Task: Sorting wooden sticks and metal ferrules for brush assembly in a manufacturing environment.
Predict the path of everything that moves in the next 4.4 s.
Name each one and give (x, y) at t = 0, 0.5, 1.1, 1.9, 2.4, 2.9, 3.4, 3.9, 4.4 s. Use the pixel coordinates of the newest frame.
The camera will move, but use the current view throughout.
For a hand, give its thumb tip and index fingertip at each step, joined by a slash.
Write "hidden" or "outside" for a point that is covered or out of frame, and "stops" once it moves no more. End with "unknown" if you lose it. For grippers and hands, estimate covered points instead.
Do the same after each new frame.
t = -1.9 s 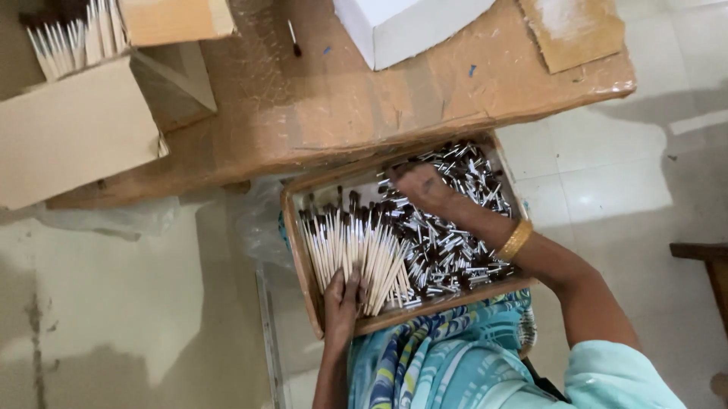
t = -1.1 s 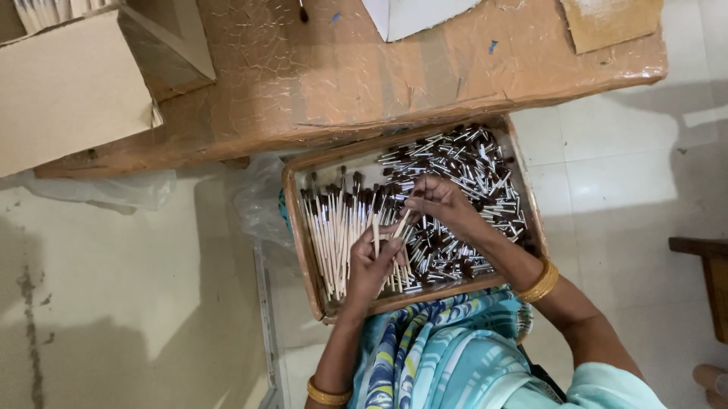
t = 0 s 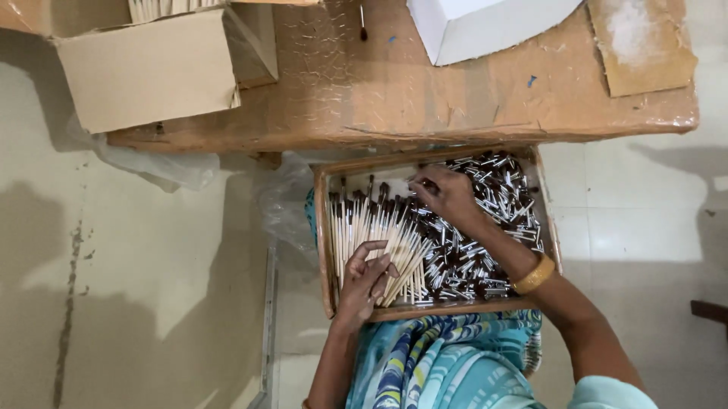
bunch of wooden-handled paintbrushes: (375, 239) (375, 239) (375, 239) (372, 231) (363, 221) (388, 246) (375, 241) (417, 280) (279, 194)
left hand: (383, 257)/(388, 246) (399, 260)/(407, 253) (403, 265)/(411, 259) (405, 270)/(350, 225) (377, 247)/(340, 216) (400, 275)/(383, 237) (386, 279)/(366, 243) (431, 311)/(442, 292) (332, 227)/(334, 192)
right hand: (413, 186)/(417, 183) (425, 217)/(424, 222) (427, 232)/(426, 235) (421, 277)/(412, 260) (418, 280)/(407, 265) (408, 207)/(394, 193) (430, 212)/(406, 204) (418, 224)/(383, 218) (429, 215)/(407, 205)

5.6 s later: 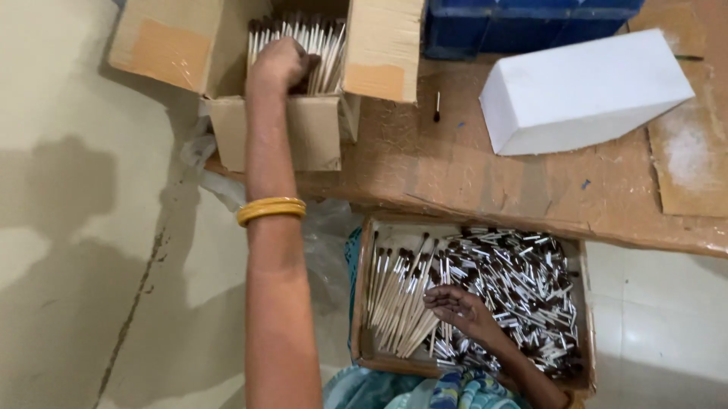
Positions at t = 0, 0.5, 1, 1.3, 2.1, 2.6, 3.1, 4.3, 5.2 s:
bunch of wooden-handled paintbrushes: (305, 55) hidden hidden hidden (292, 77) stops
bunch of wooden-handled paintbrushes: (404, 301) (404, 301) (393, 284) (390, 289) (446, 299) (438, 335) (413, 317) (394, 309) (302, 30)
left hand: (298, 66)/(296, 64) (390, 282)/(380, 262) (403, 316)/(364, 280) (408, 326)/(365, 281) (408, 329)/(401, 294) (430, 349)/(429, 318) (427, 331)/(417, 296) (378, 309)/(388, 292) (310, 57)/(305, 55)
right hand: (437, 311)/(429, 294) (455, 306)/(449, 295) (433, 309)/(418, 292) (430, 310)/(420, 304) (445, 289)/(446, 269) (413, 309)/(405, 305) (408, 282)/(404, 267) (471, 286)/(465, 278) (455, 291)/(446, 283)

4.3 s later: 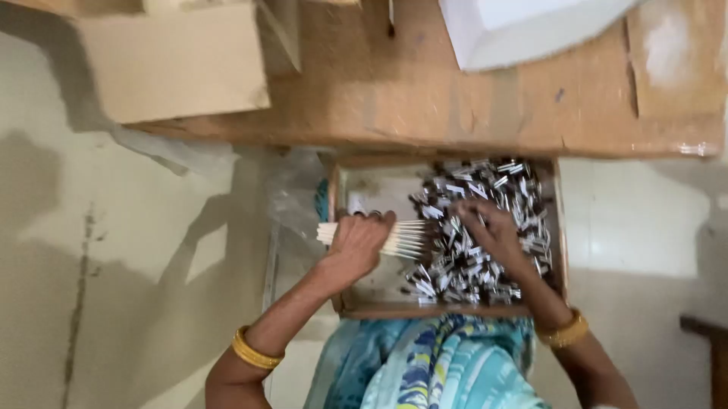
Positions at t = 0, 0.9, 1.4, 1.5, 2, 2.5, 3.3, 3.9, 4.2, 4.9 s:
bunch of wooden-handled paintbrushes: (384, 237) outside outside stops
left hand: (368, 239)/(377, 221) outside outside outside (448, 58)/(439, 50) outside outside outside outside outside
right hand: (463, 208)/(457, 201) (446, 214)/(436, 208) (440, 223)/(431, 217) (439, 224)/(431, 219) outside outside outside outside outside outside

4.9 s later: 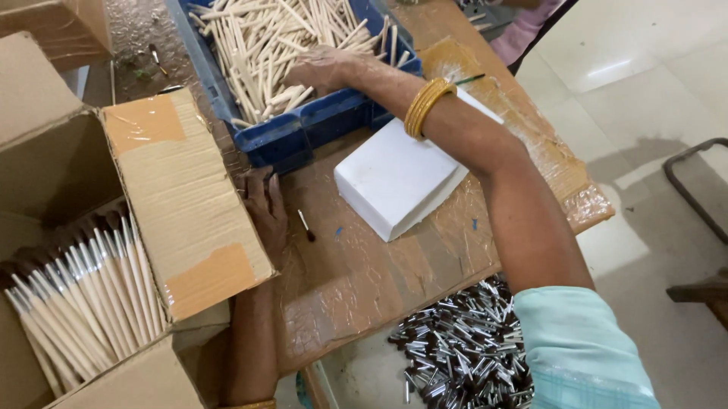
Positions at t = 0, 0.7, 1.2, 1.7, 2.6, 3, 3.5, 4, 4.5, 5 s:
bundle of plain wooden sticks: hidden (321, 36) (322, 34) (323, 31) (331, 198) (327, 209) (361, 205) (337, 239) (340, 242) (320, 231)
single wooden stick: hidden hidden hidden hidden (286, 178) (273, 289) (264, 292) (273, 247) hidden hidden
single wooden stick: hidden hidden hidden hidden hidden hidden hidden (312, 269) (301, 224) hidden
left hand: (270, 173)/(268, 168) (266, 174)/(259, 171) (278, 175)/(261, 168) (295, 180)/(266, 159) (365, 257)/(304, 213) (359, 248)/(326, 218) (365, 270)/(331, 227) (282, 278)/(263, 246) (322, 267)/(277, 231) (302, 261)/(297, 213)
right hand: (312, 97)/(289, 85) (304, 79)/(268, 71) unknown

